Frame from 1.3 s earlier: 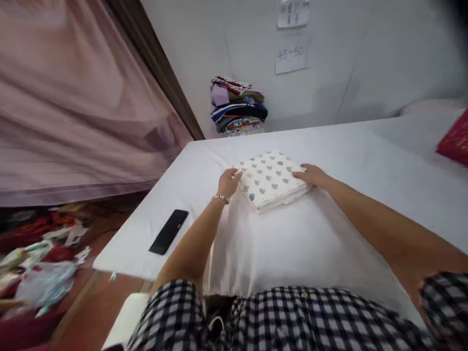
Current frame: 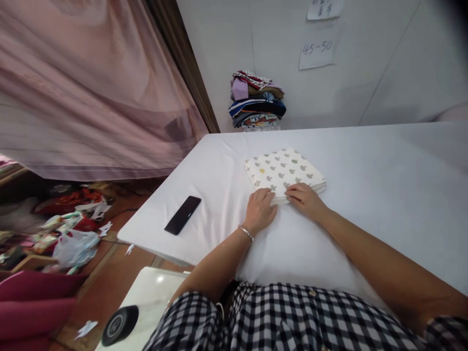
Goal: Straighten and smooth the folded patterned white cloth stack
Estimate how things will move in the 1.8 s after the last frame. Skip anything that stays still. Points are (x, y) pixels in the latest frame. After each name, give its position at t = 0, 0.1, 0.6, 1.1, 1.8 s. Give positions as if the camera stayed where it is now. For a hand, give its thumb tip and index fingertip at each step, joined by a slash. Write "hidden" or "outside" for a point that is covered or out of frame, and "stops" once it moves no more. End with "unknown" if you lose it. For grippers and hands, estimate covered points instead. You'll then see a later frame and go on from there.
right hand: (288, 197)/(283, 197) (288, 197)/(283, 196) (315, 183)/(311, 184) (314, 176)/(315, 177) (314, 177)/(317, 172)

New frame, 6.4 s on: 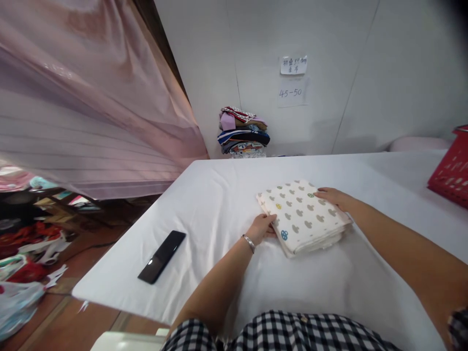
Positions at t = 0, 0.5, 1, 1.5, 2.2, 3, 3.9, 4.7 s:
left hand: (277, 214)/(276, 217) (280, 215)/(276, 217) (281, 217)/(279, 217) (262, 202)/(257, 192) (261, 198)/(264, 193) unknown
right hand: (313, 192)/(316, 190) (314, 190)/(317, 187) (292, 212)/(289, 200) (292, 210)/(289, 199) (311, 204)/(311, 193) (311, 203)/(311, 193) (307, 199)/(306, 191) (316, 206)/(311, 200)

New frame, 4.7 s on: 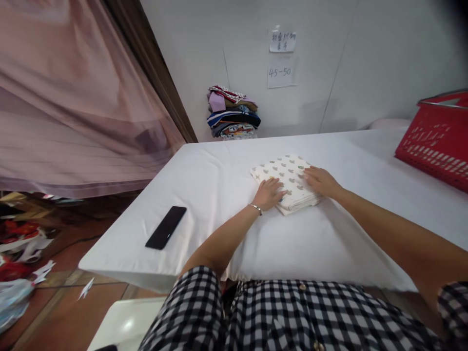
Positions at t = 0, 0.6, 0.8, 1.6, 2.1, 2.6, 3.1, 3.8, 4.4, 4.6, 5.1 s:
left hand: (286, 193)/(285, 185) (289, 207)/(286, 206) (291, 207)/(287, 206) (289, 206)/(286, 205) (288, 206)/(285, 205) (286, 203)/(284, 205) (289, 205)/(285, 204) (286, 206)/(284, 206) (286, 207)/(284, 206) (285, 208)/(284, 207) (290, 210)/(286, 209)
right hand: (304, 178)/(299, 174) (324, 189)/(315, 179) (330, 191)/(321, 180) (328, 192)/(319, 182) (326, 194)/(317, 182) (326, 188)/(317, 179) (329, 185)/(318, 177) (333, 188)/(326, 176) (327, 183)/(326, 180) stops

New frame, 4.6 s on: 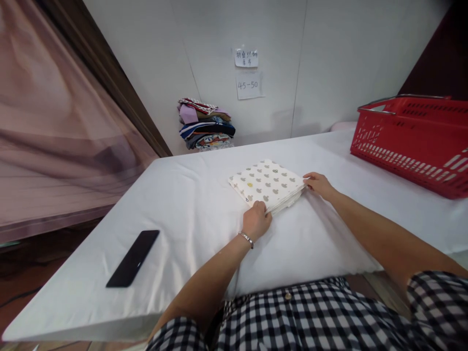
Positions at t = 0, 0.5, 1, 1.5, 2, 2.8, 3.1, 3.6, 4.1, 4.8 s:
folded patterned white cloth stack: (266, 185) (271, 185) (269, 187) (269, 188) (268, 188) (271, 190) (271, 190) (269, 194) (266, 190) (266, 188)
left hand: (267, 214)/(265, 213) (271, 215)/(268, 214) (256, 198)/(255, 204) (260, 205)/(256, 209) (253, 194)/(251, 202) (247, 192)/(244, 197) (249, 187)/(239, 184) (262, 189)/(249, 181) (261, 183)/(250, 179) (274, 213)/(265, 204)
right hand: (302, 182)/(301, 180) (302, 181)/(302, 183) (291, 175)/(296, 178) (290, 176)/(295, 181) (283, 170)/(288, 177) (279, 170)/(285, 177) (278, 168)/(283, 172) (267, 177)/(265, 169) (267, 184)/(263, 175) (288, 183)/(282, 177)

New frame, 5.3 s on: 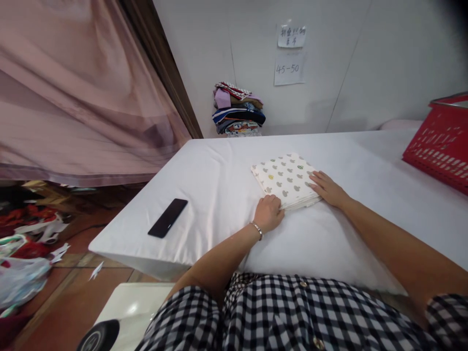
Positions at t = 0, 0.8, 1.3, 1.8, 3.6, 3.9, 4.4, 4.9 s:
folded patterned white cloth stack: (287, 181) (286, 181) (289, 184) (293, 183) (297, 186) (296, 187) (296, 186) (290, 187)
left hand: (281, 210)/(279, 211) (284, 197)/(280, 201) (266, 185)/(256, 181) (269, 178)/(261, 180) (256, 174)/(255, 167) (254, 174)/(257, 172) (283, 184)/(279, 173) (283, 187)/(278, 177)
right hand: (312, 186)/(309, 177) (300, 190)/(296, 182) (307, 172)/(309, 168) (303, 172)/(304, 174) unknown

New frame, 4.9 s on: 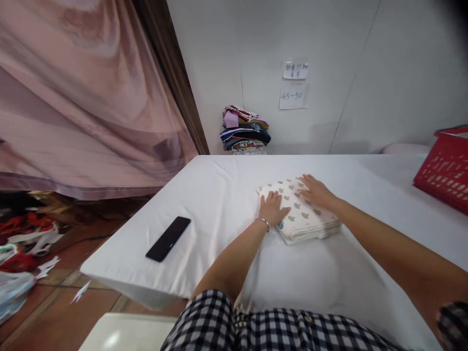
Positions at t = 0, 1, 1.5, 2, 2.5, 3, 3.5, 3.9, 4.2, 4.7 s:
left hand: (291, 208)/(285, 196) (291, 207)/(284, 195) (288, 216)/(280, 202) (285, 219)/(270, 202) (284, 220)/(268, 203) (284, 220)/(270, 204) (284, 220)/(271, 204) (284, 221)/(272, 204) (285, 220)/(272, 203) (278, 209)/(263, 203)
right hand: (300, 191)/(298, 179) (315, 196)/(318, 188) (323, 198)/(327, 193) (324, 202)/(329, 205) (327, 201)/(328, 207) (326, 202)/(332, 206) (327, 202)/(331, 204) (326, 200)/(331, 204) (326, 200)/(330, 206) (317, 194)/(321, 199)

